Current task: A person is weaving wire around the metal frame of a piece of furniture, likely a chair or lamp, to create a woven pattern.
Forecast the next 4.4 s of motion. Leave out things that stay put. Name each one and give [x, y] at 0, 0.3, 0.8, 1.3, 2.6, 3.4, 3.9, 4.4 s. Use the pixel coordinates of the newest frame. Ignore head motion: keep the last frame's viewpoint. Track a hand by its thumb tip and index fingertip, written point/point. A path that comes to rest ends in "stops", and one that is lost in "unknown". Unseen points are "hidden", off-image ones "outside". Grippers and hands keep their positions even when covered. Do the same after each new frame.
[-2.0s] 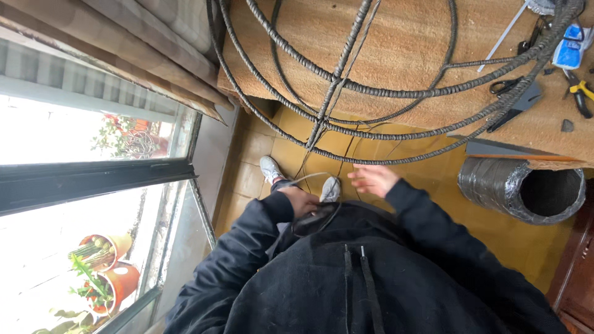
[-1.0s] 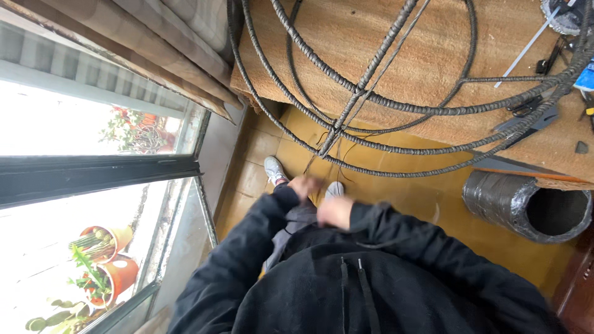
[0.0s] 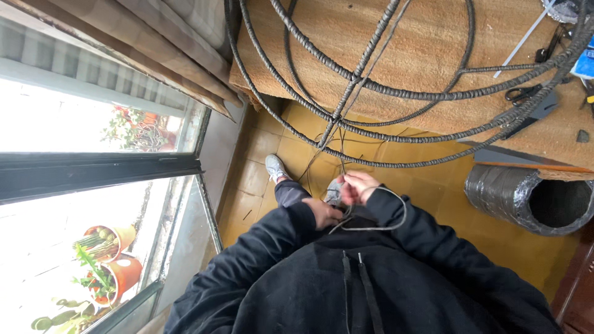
left hand: [346, 228]/[341, 223] [344, 178]/[355, 168] [346, 180]/[355, 187] [338, 196]/[353, 196] [344, 169]/[351, 193] [352, 183]/[353, 182] [353, 199]/[348, 197] [341, 194]/[335, 197]
right hand: [337, 181]/[330, 188] [344, 233]/[341, 233] [347, 234]/[341, 235] [335, 211]/[338, 211] [341, 246]/[347, 246] [346, 236]/[345, 234] [335, 144]/[343, 139] [363, 194]/[368, 179]

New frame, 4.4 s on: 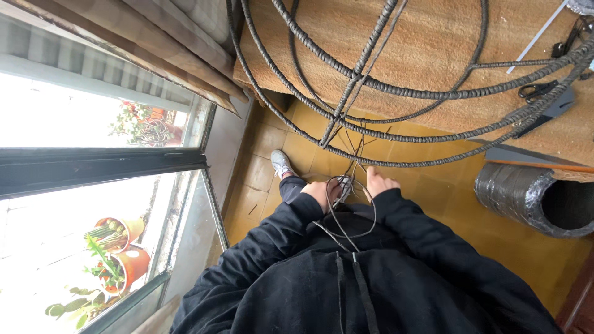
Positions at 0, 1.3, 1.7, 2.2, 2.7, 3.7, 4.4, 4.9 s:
long dark weaving cord: [348, 197] [346, 201] [353, 202] [364, 217] [345, 212] [349, 214] [354, 220] [368, 225]
left hand: [342, 191]/[336, 194] [342, 197]/[349, 200] [355, 251]/[360, 246] [358, 217]/[355, 212] [333, 172]/[342, 173] [355, 194]/[360, 201] [367, 194]/[368, 192] [375, 225]/[374, 223]
right hand: [366, 191]/[371, 175] [347, 191]/[337, 196] [347, 184]/[350, 183] [370, 221]/[360, 213] [358, 249]/[361, 253] [360, 211]/[358, 207] [370, 236]/[373, 239] [378, 229]/[370, 211]

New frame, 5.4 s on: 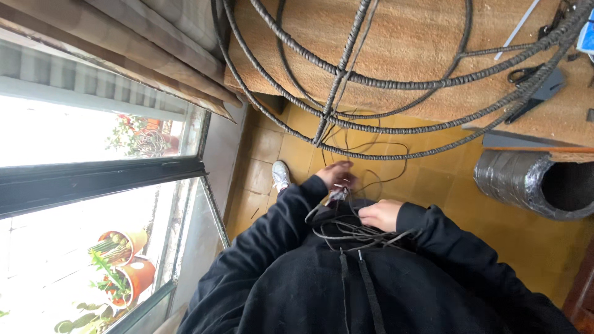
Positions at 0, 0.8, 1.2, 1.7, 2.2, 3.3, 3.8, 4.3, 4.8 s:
cord-wrapped round metal frame: [373, 83] [373, 83] [373, 83] [373, 83] [373, 83] outside outside outside outside
long dark weaving cord: [355, 221] [352, 213] [349, 205] [338, 197] [323, 186] [353, 129] [358, 118] [373, 126] [386, 152]
left hand: [356, 166]/[361, 166] [350, 174]/[356, 163] [320, 161]/[326, 166] [336, 198]/[339, 201] [321, 163]/[329, 157] [353, 147]/[357, 131] [370, 88]/[373, 82] [382, 114]/[387, 113] [398, 146]/[404, 159]
right hand: [359, 225]/[354, 222] [351, 213]/[354, 214] [357, 198]/[359, 187] [338, 187]/[337, 189] [350, 197]/[350, 190] [396, 135]/[410, 126] [413, 70]/[439, 62] [456, 52]/[515, 49] outside

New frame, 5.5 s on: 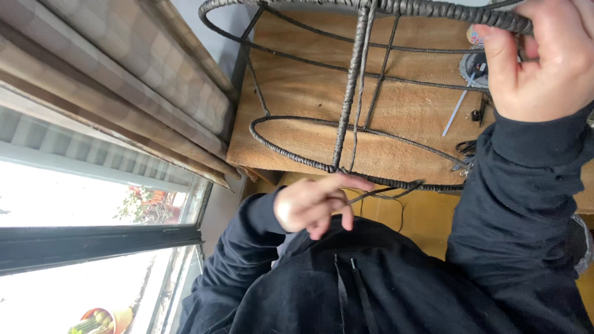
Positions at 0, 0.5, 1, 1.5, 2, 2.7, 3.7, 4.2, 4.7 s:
cord-wrapped round metal frame: [385, 79] [397, 72] [398, 66] [390, 72] [396, 74] [393, 76] [394, 79] [393, 77] [388, 78]
long dark weaving cord: [360, 195] [379, 184] [329, 183] [363, 180] [370, 124] [376, 134] [377, 130] [374, 130] [371, 137]
left hand: [337, 204]/[365, 191] [375, 209]/[389, 199] [344, 187]/[360, 180] [403, 166]/[392, 154] [418, 95]/[392, 84] [423, 109]/[392, 101] [412, 69]/[406, 71] [420, 73]/[412, 74] [420, 92]/[420, 81]
right hand: [489, 21]/[506, 22] [484, 45]/[521, 9] [372, 188]/[378, 176] [363, 190]/[383, 184] [358, 192]/[385, 192] [358, 196]/[359, 179] [359, 198]/[386, 196] [366, 187]/[375, 187] [365, 192]/[360, 195]

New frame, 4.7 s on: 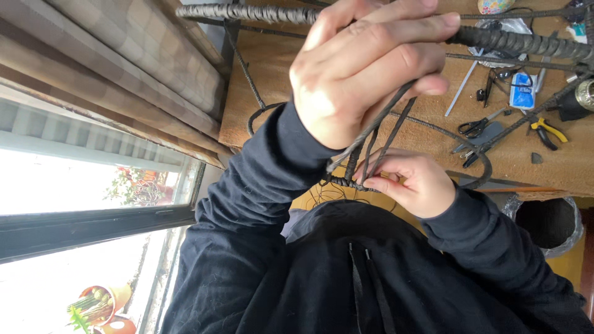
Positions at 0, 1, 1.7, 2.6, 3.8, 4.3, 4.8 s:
cord-wrapped round metal frame: [394, 58] [398, 56] [401, 57] [413, 55] [421, 59] [401, 56] [397, 62]
long dark weaving cord: [375, 128] [379, 139] [384, 138] [377, 144] [374, 150] [383, 143] [380, 145]
left hand: [447, 86]/[442, 68] [452, 105]/[447, 85] [460, 100]/[450, 81] [454, 106]/[446, 87] [446, 120]/[433, 103] [454, 103]/[447, 87] [451, 100]/[454, 84]
right hand: [364, 184]/[359, 187] [364, 202]/[377, 193] [357, 204]/[387, 199] [352, 205]/[382, 203] unknown

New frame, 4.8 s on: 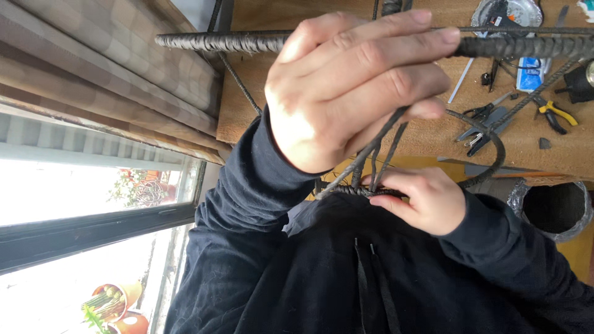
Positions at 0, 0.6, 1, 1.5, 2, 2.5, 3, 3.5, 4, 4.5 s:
cord-wrapped round metal frame: [390, 56] [393, 64] [392, 42] [403, 51] [404, 58] [401, 64] [404, 61] [397, 61] [399, 64] [393, 65]
long dark weaving cord: [376, 144] [376, 143] [347, 221] [365, 157] [384, 154] [377, 157] [386, 162] [380, 151] stops
left hand: [443, 106]/[447, 85] [404, 156]/[392, 134] [290, 322]/[296, 296] [358, 156]/[354, 131] [382, 161]/[373, 133] [393, 152]/[373, 134] [463, 160]/[419, 131] [444, 133]/[410, 113] [451, 142]/[418, 120] [442, 142]/[423, 117]
right hand: [372, 205]/[366, 187] [371, 206]/[372, 189] [373, 196]/[376, 182] [380, 191]/[376, 182] [375, 185]/[382, 189] [390, 189]/[383, 186] [370, 203]/[382, 193] [370, 197]/[384, 195] [368, 202]/[364, 187] [366, 203]/[377, 196]

